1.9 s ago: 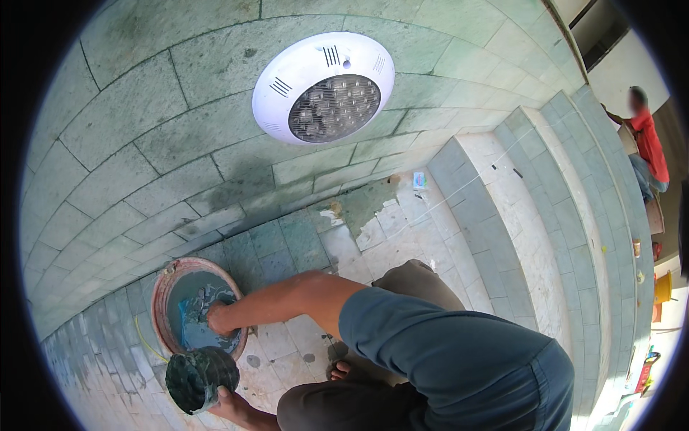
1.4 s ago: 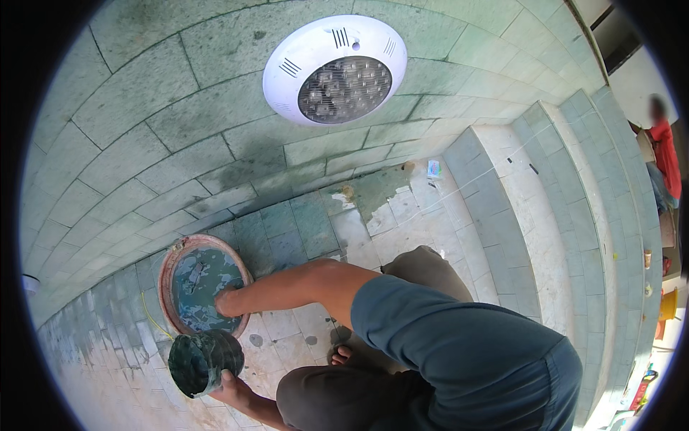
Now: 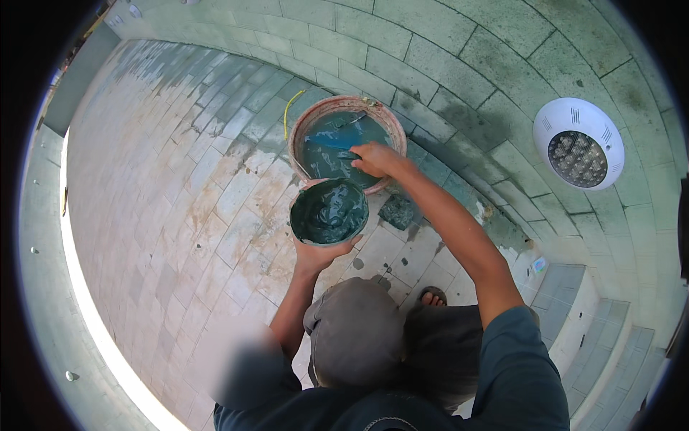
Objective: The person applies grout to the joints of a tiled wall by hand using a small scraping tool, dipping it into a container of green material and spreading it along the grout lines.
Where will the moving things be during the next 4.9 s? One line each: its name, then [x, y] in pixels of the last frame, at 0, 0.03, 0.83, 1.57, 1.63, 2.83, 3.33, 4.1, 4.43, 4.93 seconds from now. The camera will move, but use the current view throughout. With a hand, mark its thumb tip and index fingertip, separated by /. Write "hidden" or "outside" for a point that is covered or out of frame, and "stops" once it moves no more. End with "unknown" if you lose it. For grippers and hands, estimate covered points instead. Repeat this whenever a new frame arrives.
small tub of green grout: [328, 213] [325, 213] [329, 173] [556, 227] [567, 232] [575, 235] [534, 235] [543, 232] [547, 233] [540, 229]
small dark green scraper: [349, 155] [358, 150] [432, 199] [507, 258] [511, 256] [614, 207] [570, 240] [560, 235] [570, 236] [553, 229]
left hand: [357, 238]/[324, 188] [354, 238]/[321, 189] [347, 209]/[324, 150] [552, 264]/[556, 209] [563, 267]/[566, 214] [560, 272]/[567, 198] [518, 258]/[545, 203] [531, 256]/[550, 204] [534, 255]/[555, 207] [532, 254]/[543, 203]
right hand: [351, 158]/[350, 149] [350, 157]/[349, 148] [433, 207]/[434, 202] [506, 264]/[503, 252] [510, 262]/[507, 250] [617, 219]/[619, 203] [573, 254]/[580, 237] [570, 235]/[561, 230] [569, 241]/[568, 233] [567, 227]/[554, 225]

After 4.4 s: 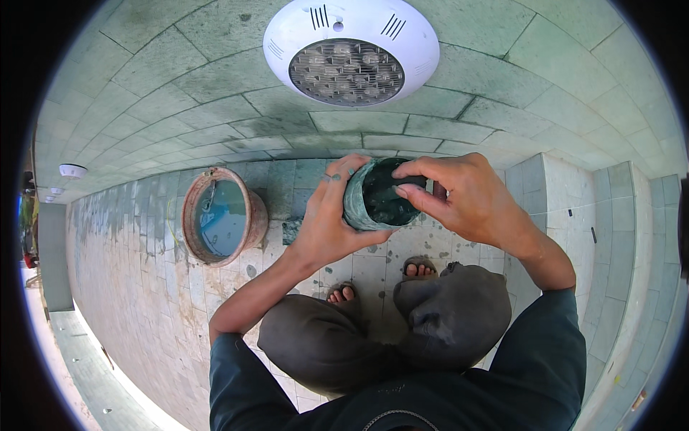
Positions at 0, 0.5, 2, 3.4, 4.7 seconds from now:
small tub of green grout: [383, 195] [374, 195] [354, 242] [345, 247] [345, 247]
small dark green scraper: [407, 182] [384, 186] outside outside outside
left hand: [389, 228]/[366, 159] [385, 229]/[356, 163] [369, 306]/[347, 203] [358, 311]/[335, 206] [356, 311]/[336, 204]
right hand: [404, 192]/[406, 177] [401, 170]/[391, 176] outside [501, 14]/outside [504, 11]/outside

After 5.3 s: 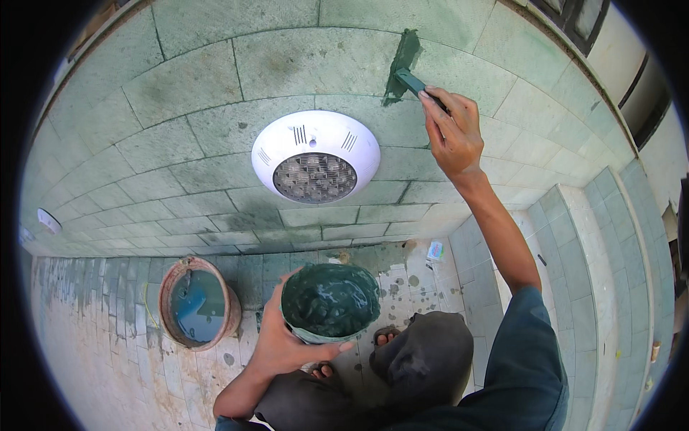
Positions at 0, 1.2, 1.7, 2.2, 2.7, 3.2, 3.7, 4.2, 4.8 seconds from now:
small tub of green grout: [329, 303] [335, 286] [336, 283] [330, 281] [304, 283] [315, 283] [321, 285] stops
small dark green scraper: [418, 87] [359, 278] [351, 262] [351, 274] [333, 267] [340, 255] [345, 283] [457, 121] [404, 95]
left hand: [347, 351]/[322, 276] [349, 317]/[314, 258] [351, 315]/[314, 258] [349, 311]/[309, 257] [328, 308]/[301, 259] [335, 308]/[311, 261] [339, 308]/[312, 258] [351, 320]/[322, 270] [349, 319]/[318, 268]
right hand: [432, 109]/[423, 91] [365, 288]/[350, 279] [373, 269]/[358, 258] [371, 271]/[356, 261] [353, 259]/[339, 254] [364, 244]/[348, 240] [360, 283]/[346, 270] [471, 144]/[460, 128] [415, 118]/[405, 98]

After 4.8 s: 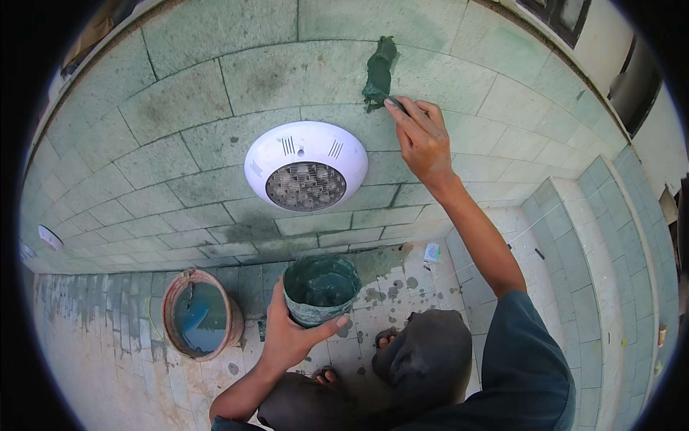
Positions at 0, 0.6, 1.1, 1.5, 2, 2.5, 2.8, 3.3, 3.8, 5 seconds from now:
small dark green scraper: [388, 100] [393, 78] [397, 96] [444, 47] [398, 39] [414, 46] [398, 53] [355, 46] [400, 50] [334, 45]
right hand: [400, 122]/[388, 103] [412, 105]/[397, 83] [412, 118]/[406, 98] [444, 72]/[449, 52] [413, 67]/[404, 46] [430, 71]/[415, 50] [417, 79]/[401, 58] [376, 71]/[361, 50] [423, 75]/[404, 54] [361, 70]/[337, 48]

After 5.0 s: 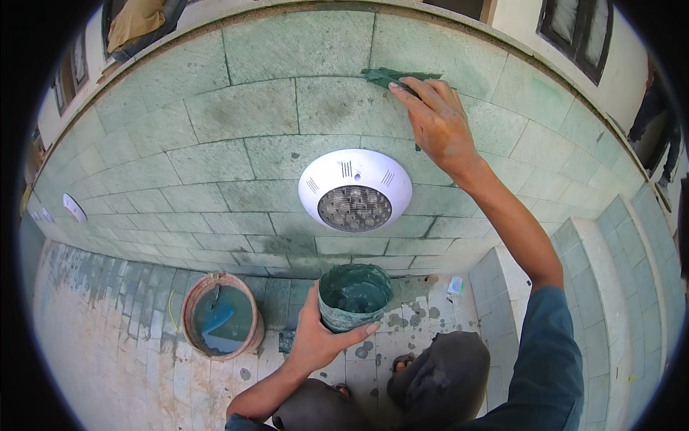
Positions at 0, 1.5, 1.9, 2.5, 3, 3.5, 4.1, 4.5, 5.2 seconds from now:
small dark green scraper: [394, 84] [484, 105] [450, 96] [429, 115] [450, 103] [457, 99] [445, 138] [387, 287] [396, 264]
right hand: [415, 110]/[397, 87] [500, 127]/[487, 105] [471, 125]/[458, 104] [443, 143]/[433, 120] [452, 128]/[450, 105] [465, 127]/[460, 104] [462, 167]/[451, 144] [414, 300]/[389, 292] [416, 264]/[399, 256]

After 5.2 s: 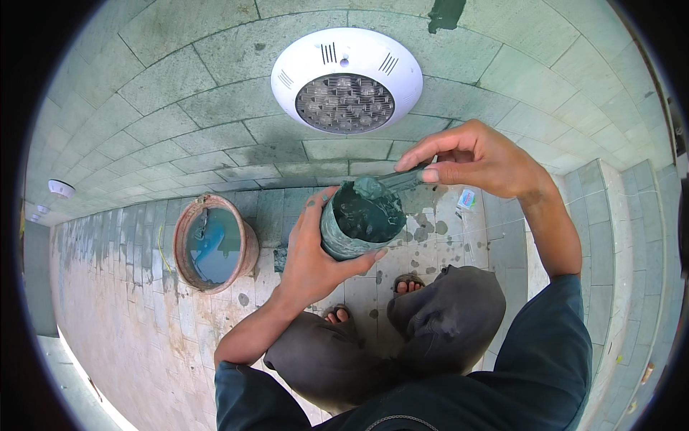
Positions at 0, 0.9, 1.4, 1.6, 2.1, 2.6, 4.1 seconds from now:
small dark green scraper: [398, 180] hidden outside outside [549, 4] outside [530, 16]
left hand: [378, 255]/[340, 193] [371, 258]/[335, 194] [373, 261]/[337, 196] [375, 259]/[340, 197] [376, 264]/[339, 198] [375, 267]/[336, 198] [369, 269]/[330, 199]

